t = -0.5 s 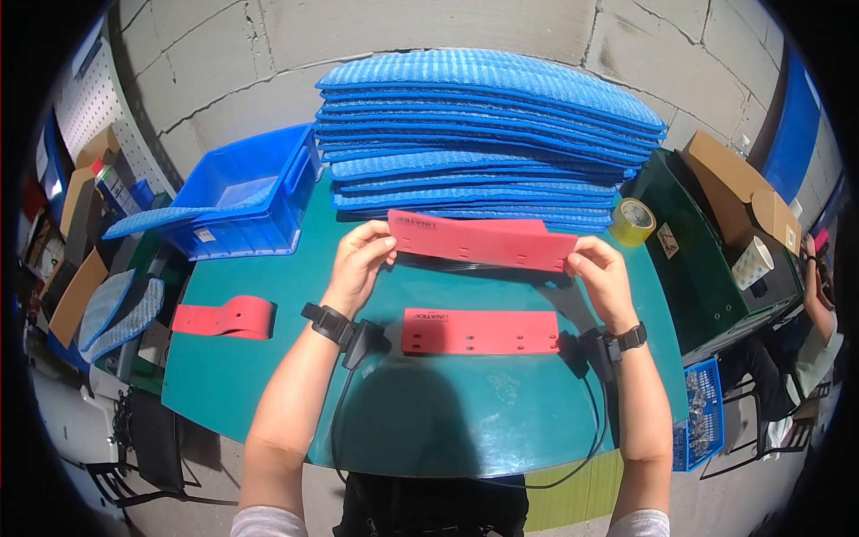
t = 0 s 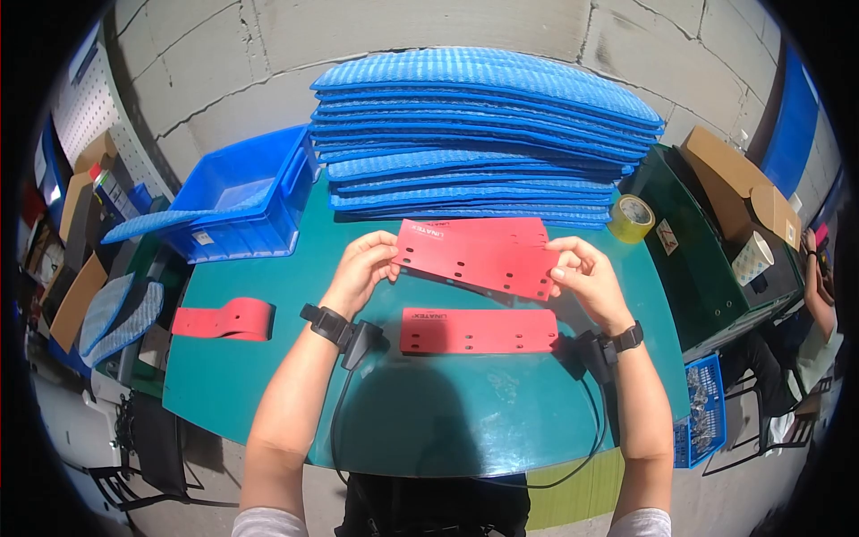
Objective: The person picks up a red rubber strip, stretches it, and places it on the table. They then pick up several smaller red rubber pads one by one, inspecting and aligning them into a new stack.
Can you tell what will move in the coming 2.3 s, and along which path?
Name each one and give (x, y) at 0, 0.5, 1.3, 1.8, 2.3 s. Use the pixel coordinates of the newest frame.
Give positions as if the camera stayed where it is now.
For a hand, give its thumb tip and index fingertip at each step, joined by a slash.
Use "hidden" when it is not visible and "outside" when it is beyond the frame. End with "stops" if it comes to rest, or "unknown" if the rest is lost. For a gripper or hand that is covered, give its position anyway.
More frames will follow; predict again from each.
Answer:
red perforated rubber pad: (475, 260) (483, 277) (496, 260) (496, 258) (507, 280)
left hand: (393, 247)/(400, 246) (402, 255)/(416, 238) (403, 248)/(421, 242) (401, 245)/(417, 238) (459, 292)/(462, 267)
right hand: (554, 271)/(546, 247) (560, 259)/(559, 262) (575, 248)/(566, 249) (572, 250)/(564, 251) (563, 251)/(554, 254)

